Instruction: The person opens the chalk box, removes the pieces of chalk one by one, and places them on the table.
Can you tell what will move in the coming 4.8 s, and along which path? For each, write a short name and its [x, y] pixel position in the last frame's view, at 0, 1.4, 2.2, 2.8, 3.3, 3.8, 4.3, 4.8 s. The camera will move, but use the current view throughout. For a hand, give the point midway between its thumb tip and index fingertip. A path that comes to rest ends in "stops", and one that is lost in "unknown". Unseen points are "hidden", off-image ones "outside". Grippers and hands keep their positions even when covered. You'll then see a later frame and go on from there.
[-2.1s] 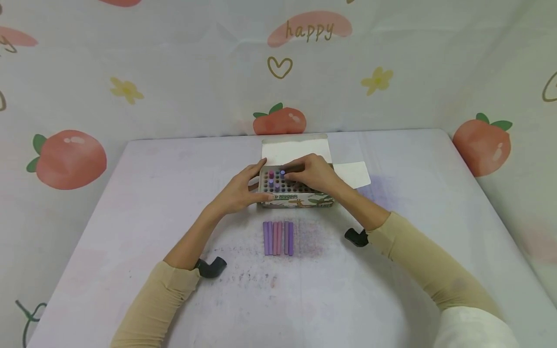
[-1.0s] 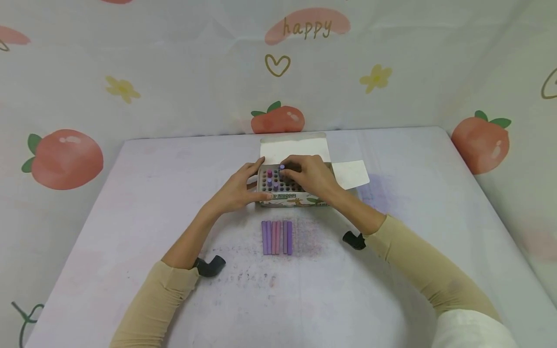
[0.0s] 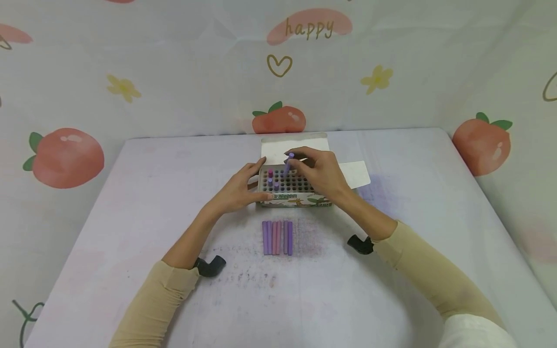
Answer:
blue-violet chalk stick: [288, 164] [301, 206] [301, 225] [298, 236] stops
right hand: [285, 159] [297, 195] [297, 212] [296, 221] [296, 223] [297, 223] [295, 218] [294, 199]

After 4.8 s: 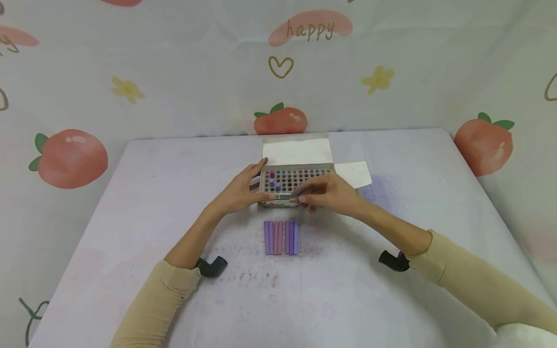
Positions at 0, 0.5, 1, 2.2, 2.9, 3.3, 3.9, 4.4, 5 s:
light purple chalk stick: [278, 189] [278, 189] [278, 189] [278, 187] [279, 181] [280, 178] [289, 177] [299, 188] [306, 206]
right hand: [295, 198] [290, 183] [278, 181] [276, 190] [275, 179] [277, 174] [286, 168] [294, 176] [301, 193]

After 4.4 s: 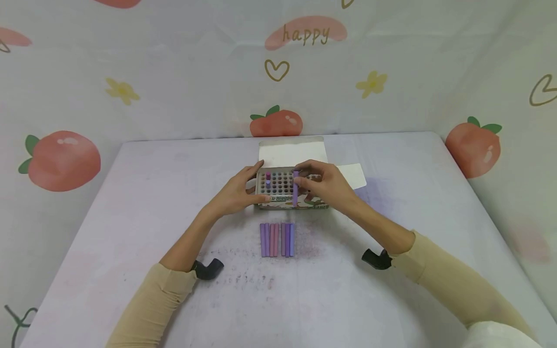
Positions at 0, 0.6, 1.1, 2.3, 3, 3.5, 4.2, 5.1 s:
light purple chalk stick: [295, 189] [302, 207] [308, 224] [299, 239] stops
right hand: [291, 178] [297, 195] [303, 211] [296, 226] [294, 221] [287, 204] [272, 180] [265, 183]

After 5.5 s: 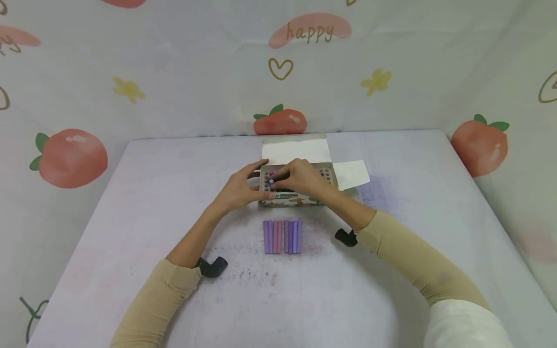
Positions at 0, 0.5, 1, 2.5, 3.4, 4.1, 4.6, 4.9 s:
lavender-blue chalk stick: [272, 183] [271, 179] [273, 176] [300, 192] [309, 216] [309, 234] stops
right hand: [269, 184] [267, 179] [268, 173] [296, 180] [303, 202] [305, 221] stops

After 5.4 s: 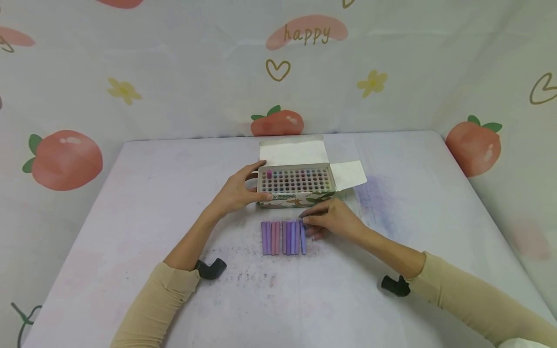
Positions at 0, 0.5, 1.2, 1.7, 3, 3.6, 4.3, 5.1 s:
magenta chalk stick: [269, 175] [269, 175] [269, 175] [269, 175] [269, 173] [270, 170] [277, 166] [304, 178]
right hand: [301, 221] [295, 209] [287, 174] [273, 171] [264, 172] [266, 167] [274, 157] [301, 168]

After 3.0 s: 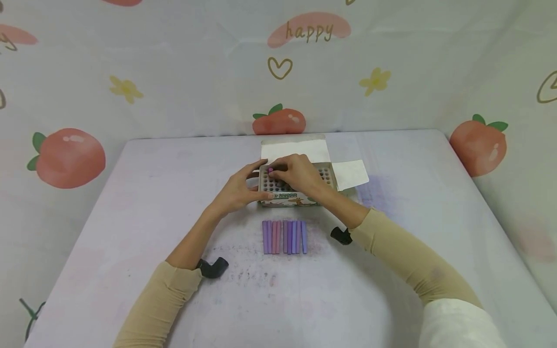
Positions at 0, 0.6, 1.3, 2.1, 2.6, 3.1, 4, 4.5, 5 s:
magenta chalk stick: [271, 172] [272, 169] [278, 165] [305, 178] [317, 194] [319, 212] [312, 235] stops
right hand: [266, 171] [267, 165] [275, 156] [302, 167] [314, 183] [315, 201] [308, 222] stops

